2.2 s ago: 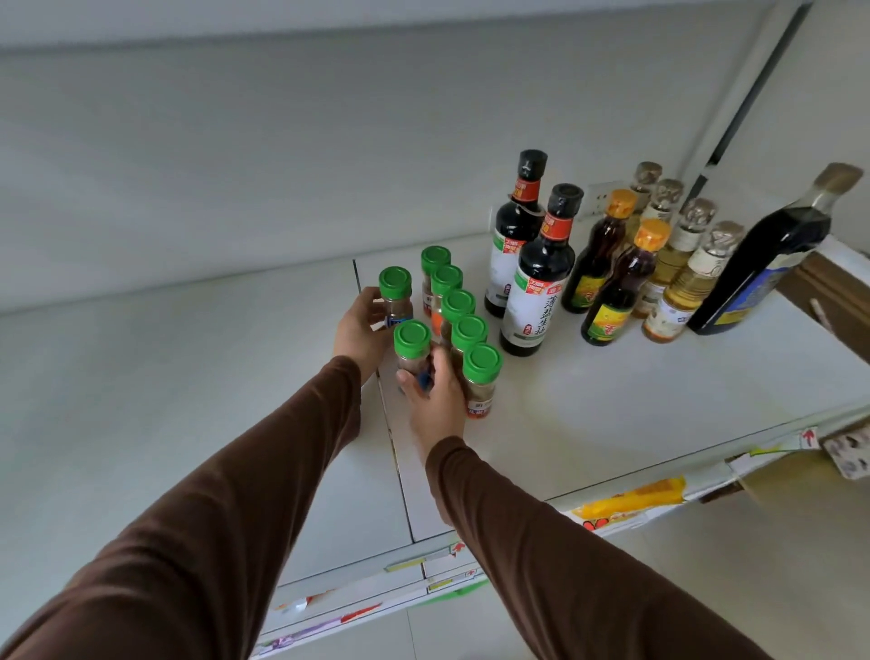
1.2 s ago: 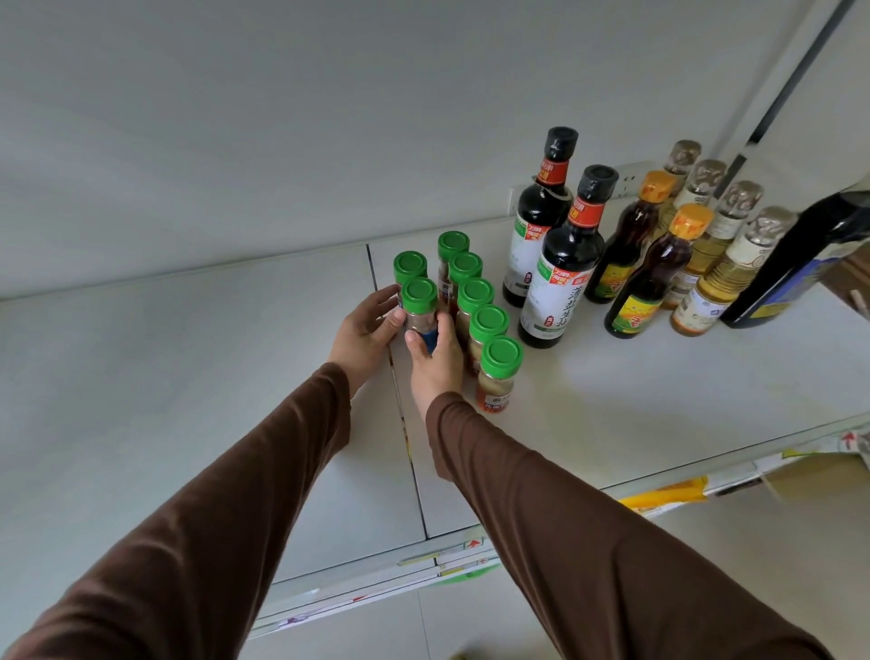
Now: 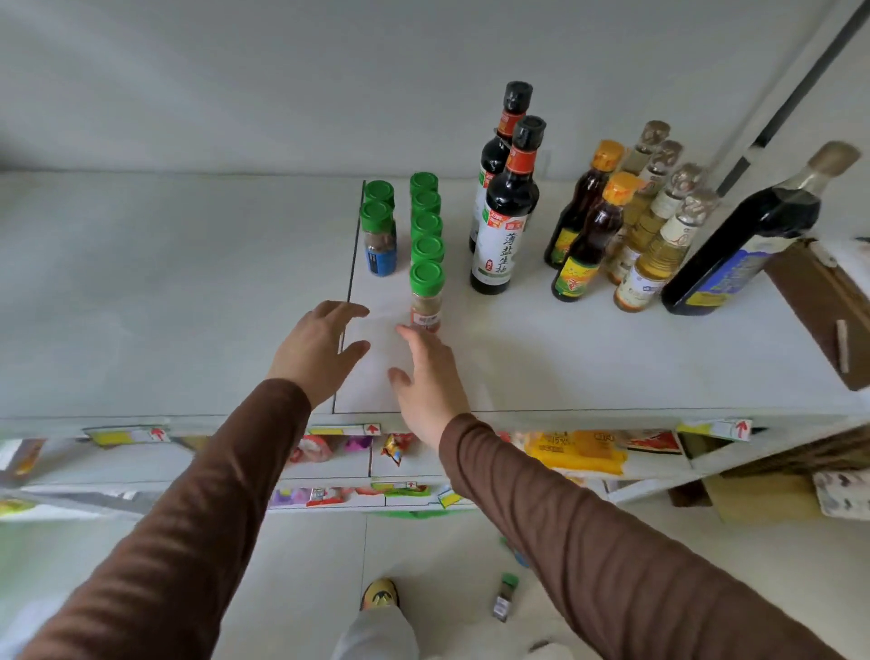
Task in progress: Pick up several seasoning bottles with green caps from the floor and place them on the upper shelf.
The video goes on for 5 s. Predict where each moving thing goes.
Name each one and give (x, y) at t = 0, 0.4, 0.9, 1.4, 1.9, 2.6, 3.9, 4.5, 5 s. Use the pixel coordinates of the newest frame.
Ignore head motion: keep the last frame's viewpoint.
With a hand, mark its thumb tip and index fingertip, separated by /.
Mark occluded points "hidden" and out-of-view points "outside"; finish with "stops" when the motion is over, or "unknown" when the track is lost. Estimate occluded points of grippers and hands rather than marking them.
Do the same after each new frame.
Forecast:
green-capped seasoning bottle, white label: (504, 597) (504, 597) (504, 597) (504, 597) (504, 597) (511, 591) (647, 532) (372, 295) (368, 261)
green-capped seasoning bottle, blue label: (546, 554) (546, 554) (546, 554) (546, 554) (546, 554) (539, 542) (605, 423) (426, 344) (398, 349)
left hand: (363, 342)/(365, 312) (517, 452)/(508, 408) (581, 586)/(568, 541) (557, 629)/(538, 595) (516, 613)/(503, 591) (514, 601)/(505, 595) (569, 459)/(529, 438) (381, 301)/(364, 284) (389, 286)/(369, 263)
right hand: (395, 370)/(400, 328) (570, 453)/(558, 404) (636, 573)/(627, 530) (612, 604)/(604, 573) (563, 579)/(559, 555) (542, 560)/(546, 539) (621, 489)/(629, 426) (414, 381)/(436, 341) (385, 383)/(405, 341)

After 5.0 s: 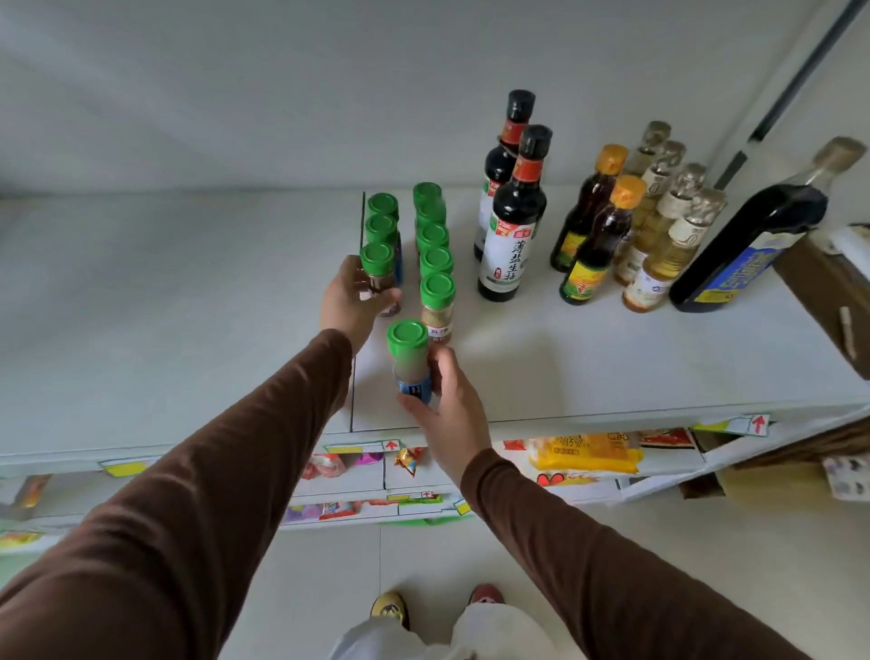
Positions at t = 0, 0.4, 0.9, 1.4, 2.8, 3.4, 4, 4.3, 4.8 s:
green-capped seasoning bottle, white label: (381, 278) (387, 275) (384, 250) stops
green-capped seasoning bottle, blue label: (411, 362) (390, 351) (387, 327) (381, 310) (387, 288) stops
left hand: (397, 298)/(376, 275) (400, 306)/(385, 284) (378, 306)/(366, 277) (356, 341)/(360, 308) (386, 322)/(379, 274) (383, 320)/(372, 276) (403, 391)/(398, 361) (482, 474)/(476, 445) (554, 593)/(545, 568)
right hand: (400, 397)/(418, 354) (378, 382)/(398, 346) (375, 357)/(396, 325) (380, 344)/(395, 308) (387, 323)/(404, 290) (390, 330)/(410, 292) (447, 399)/(431, 361) (531, 460)/(511, 434) (599, 560)/(588, 536)

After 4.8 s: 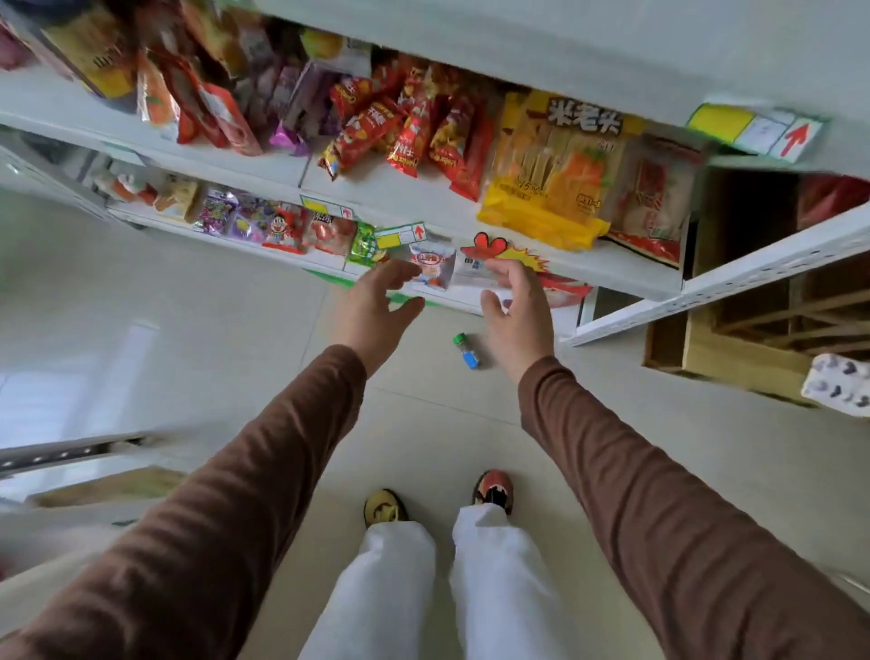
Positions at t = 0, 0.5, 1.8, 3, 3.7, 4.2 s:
green-capped seasoning bottle, blue label: (466, 351) (466, 351) (495, 342) outside outside outside
left hand: (419, 301)/(420, 275) (456, 367)/(454, 351) (487, 350)/(481, 343) outside outside outside
right hand: (488, 293)/(488, 266) (494, 364)/(497, 348) (484, 359)/(506, 347) outside outside outside

